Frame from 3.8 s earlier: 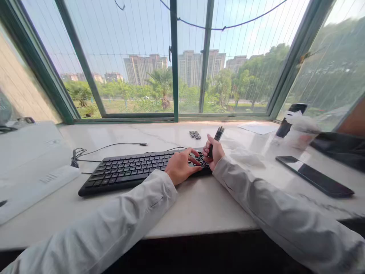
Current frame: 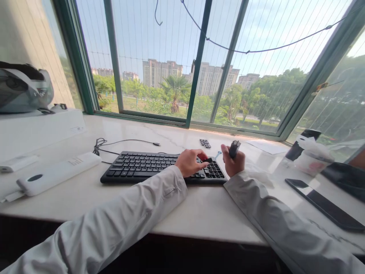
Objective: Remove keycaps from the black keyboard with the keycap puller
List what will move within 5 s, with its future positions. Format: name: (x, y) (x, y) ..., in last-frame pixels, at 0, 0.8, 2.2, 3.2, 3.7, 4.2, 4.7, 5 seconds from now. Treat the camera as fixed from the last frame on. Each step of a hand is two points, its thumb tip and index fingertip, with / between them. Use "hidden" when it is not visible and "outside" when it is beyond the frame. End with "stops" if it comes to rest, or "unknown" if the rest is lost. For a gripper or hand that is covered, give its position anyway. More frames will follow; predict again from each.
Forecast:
black keycap puller: (233, 151) (216, 156) (222, 149) (221, 151) (221, 151) (221, 151) (222, 148) (224, 149)
black keycap: (209, 160) (203, 155) (197, 152) hidden hidden hidden (201, 146) (201, 146)
left hand: (209, 164)/(208, 161) (203, 157)/(204, 150) (197, 155)/(198, 152) (203, 146)/(202, 143) (204, 147)/(204, 142) (204, 145)/(204, 140) (204, 144)/(202, 141) (200, 154)/(198, 151)
right hand: (220, 147)/(226, 158) (210, 157)/(208, 153) (223, 150)/(223, 149) (225, 156)/(225, 156) (224, 156)/(224, 156) (225, 157)/(224, 156) (227, 151)/(225, 152) (226, 153)/(226, 153)

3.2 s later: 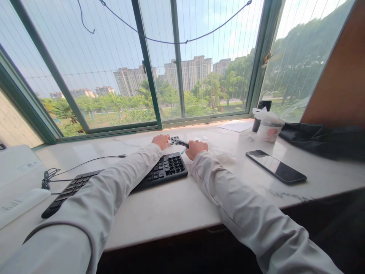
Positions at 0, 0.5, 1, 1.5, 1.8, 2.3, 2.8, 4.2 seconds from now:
black keycap puller: (184, 145) (184, 145) (184, 144) (183, 142) (186, 142) (187, 134) (174, 138) (172, 140)
left hand: (171, 144)/(170, 141) (172, 144)/(172, 140) (171, 143)/(171, 138) (161, 143)/(161, 141) (160, 154)/(160, 151) (160, 156)/(159, 157) (161, 157)/(162, 160) (165, 160)/(166, 158)
right hand: (188, 149)/(190, 148) (187, 149)/(189, 148) (188, 149)/(189, 149) (187, 143)/(188, 144) (188, 145)/(189, 145) (177, 131)/(182, 139) (166, 133)/(171, 143) (164, 137)/(170, 145)

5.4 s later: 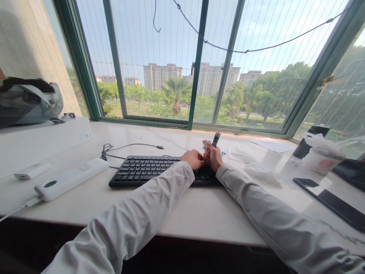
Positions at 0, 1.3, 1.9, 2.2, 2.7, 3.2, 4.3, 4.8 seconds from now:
black keycap puller: (214, 143) (221, 145) (210, 155) (209, 156) (209, 153) (216, 150) hidden (214, 155)
black keycap: hidden hidden (200, 153) (198, 153) (198, 152) (196, 145) (199, 139) hidden
left hand: (206, 163)/(204, 161) (206, 157)/(203, 156) (202, 151)/(203, 150) (203, 152)/(203, 150) (203, 154)/(202, 150) (197, 148)/(198, 145) (199, 142)/(199, 140) (201, 142)/(200, 141)
right hand: (205, 140)/(212, 152) (211, 145)/(216, 153) (210, 157)/(205, 151) (209, 156)/(205, 150) (210, 153)/(206, 150) (220, 156)/(219, 153) unknown

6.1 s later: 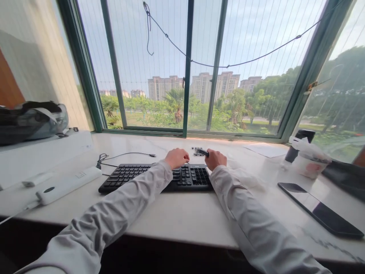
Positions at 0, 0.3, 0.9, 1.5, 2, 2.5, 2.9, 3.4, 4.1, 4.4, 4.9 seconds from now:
black keycap puller: (204, 153) (204, 152) (205, 154) (205, 154) (204, 154) (199, 153) (197, 152) (196, 151) (198, 153) stops
left hand: (188, 161)/(188, 161) (183, 162)/(183, 164) (190, 167)/(189, 168) (191, 171)/(192, 170) (191, 171)/(192, 169) (191, 171)/(191, 169) (190, 171)/(191, 169) (190, 171)/(191, 170) (193, 173)/(191, 170) stops
right hand: (207, 155)/(207, 155) (198, 150)/(199, 155) (198, 146)/(198, 154) (196, 151)/(196, 155) (195, 150)/(197, 156) (192, 147)/(196, 159) (190, 149)/(193, 157) (190, 148)/(193, 159) (189, 150)/(195, 161) (187, 154)/(194, 162) (186, 154)/(194, 163)

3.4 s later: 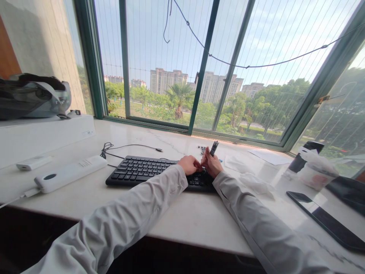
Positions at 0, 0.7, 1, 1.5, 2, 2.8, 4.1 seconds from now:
black keycap puller: (212, 151) (213, 154) (211, 154) (211, 155) (220, 154) (219, 151) (219, 158)
black keycap: hidden hidden hidden hidden (205, 168) (202, 154) (199, 151)
left hand: (201, 171)/(202, 169) (206, 173)/(202, 170) (205, 174)/(202, 171) (204, 174)/(202, 171) (208, 170)/(204, 168) (204, 157)/(205, 153) (200, 154)/(200, 151)
right hand: (206, 147)/(207, 158) (204, 149)/(209, 161) (201, 152)/(208, 162) (201, 153)/(208, 163) (209, 149)/(216, 161) (211, 145)/(211, 152) (222, 163)/(223, 161)

